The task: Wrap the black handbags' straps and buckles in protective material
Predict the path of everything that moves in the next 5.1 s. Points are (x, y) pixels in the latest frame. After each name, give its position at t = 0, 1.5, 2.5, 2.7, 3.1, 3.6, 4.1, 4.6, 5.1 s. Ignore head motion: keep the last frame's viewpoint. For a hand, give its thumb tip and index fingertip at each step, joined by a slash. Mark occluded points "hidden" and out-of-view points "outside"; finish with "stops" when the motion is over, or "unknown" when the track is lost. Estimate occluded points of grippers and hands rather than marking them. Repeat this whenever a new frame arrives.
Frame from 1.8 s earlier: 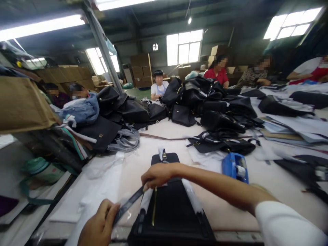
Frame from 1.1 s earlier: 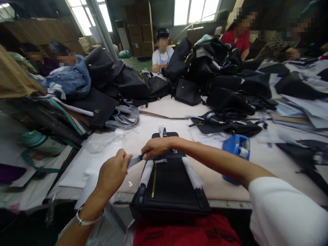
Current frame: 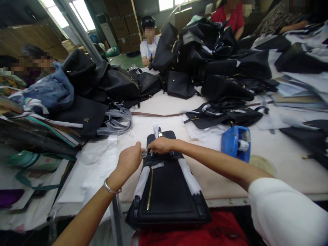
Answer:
clear plastic strap sleeve: (143, 154) (144, 152) (145, 157) (142, 160) (143, 160) (146, 157) (151, 158) (154, 158) (157, 158)
left hand: (142, 149)/(139, 150) (144, 150)/(142, 153) (140, 162)/(141, 163) (144, 162)/(140, 154) (145, 157)/(144, 164) (143, 153)/(143, 156) (149, 151)/(148, 154) (152, 149)/(151, 153) (156, 149)/(155, 151)
right hand: (152, 152)/(152, 152) (152, 150)/(150, 151) (151, 158)/(148, 154) (151, 158)/(149, 155) (152, 158)/(147, 152) (152, 150)/(152, 150) (153, 152)/(153, 152) (158, 152)/(157, 148) (161, 151)/(160, 151)

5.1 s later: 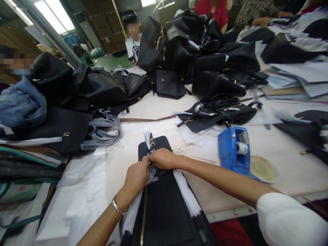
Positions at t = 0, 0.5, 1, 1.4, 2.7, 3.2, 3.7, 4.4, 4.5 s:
black handbag with white-wrapped buckles: (164, 204) (164, 206) (165, 208) (163, 207) (161, 151) (162, 151) (164, 203) stops
right hand: (155, 164)/(153, 164) (154, 168)/(156, 167) (151, 166)/(155, 166) (153, 163)/(155, 165) (151, 159)/(152, 167) (146, 161)/(149, 163) (155, 161)/(153, 163) (160, 163)/(159, 162) (161, 164)/(158, 164)

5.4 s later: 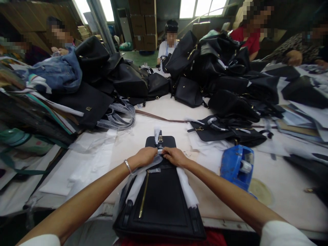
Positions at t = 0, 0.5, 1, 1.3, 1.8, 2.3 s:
black handbag with white-wrapped buckles: (160, 195) (160, 197) (162, 196) (162, 193) (165, 195) (151, 226)
clear plastic strap sleeve: (151, 163) (147, 167) (147, 171) (143, 169) (136, 175) (88, 208)
left hand: (156, 155)/(156, 157) (158, 154)/(161, 155) (164, 156)/(163, 156) (145, 153)/(146, 150) (128, 198)/(128, 198) (121, 179)/(120, 181)
right hand: (166, 156)/(163, 154) (166, 156)/(162, 151) (165, 159)/(160, 145) (160, 162)/(156, 153) (160, 161)/(156, 156) (125, 172)/(111, 158)

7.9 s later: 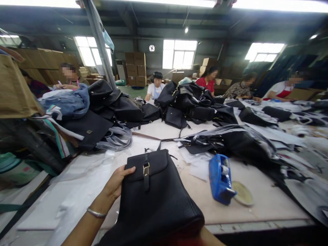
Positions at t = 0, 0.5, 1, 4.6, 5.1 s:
black handbag with gold zipper: (156, 198) (147, 189) (148, 193) (172, 197) (174, 202)

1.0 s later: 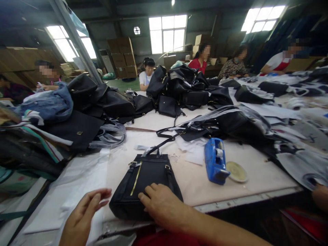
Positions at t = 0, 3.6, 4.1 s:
black handbag with gold zipper: (146, 184) (170, 184) (172, 188)
left hand: (109, 192)/(111, 187) (133, 196)/(135, 201) (87, 226)/(86, 224)
right hand: (144, 211)/(140, 198) (150, 153)/(140, 154) (133, 155)/(131, 156)

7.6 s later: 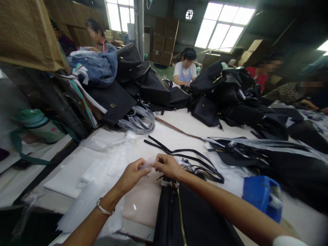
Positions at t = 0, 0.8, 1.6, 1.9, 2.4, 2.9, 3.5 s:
black handbag with gold zipper: (195, 215) (195, 215) (192, 206) (192, 205) (191, 204) (192, 220) (198, 225)
clear plastic strap sleeve: (147, 165) (139, 187) (142, 166) (141, 167) (139, 166) (144, 159) (141, 163)
left hand: (150, 169)/(150, 167) (133, 193)/(145, 180) (147, 160)/(147, 165) (145, 160)/(145, 166) (142, 162)/(143, 166) (147, 159)/(147, 163) (144, 160)/(144, 163)
right hand: (152, 164)/(156, 167) (155, 157)/(156, 160) (157, 144)/(160, 144) (160, 142)/(161, 143) (162, 150)/(161, 149) (155, 160)/(155, 160) (155, 159)/(155, 160)

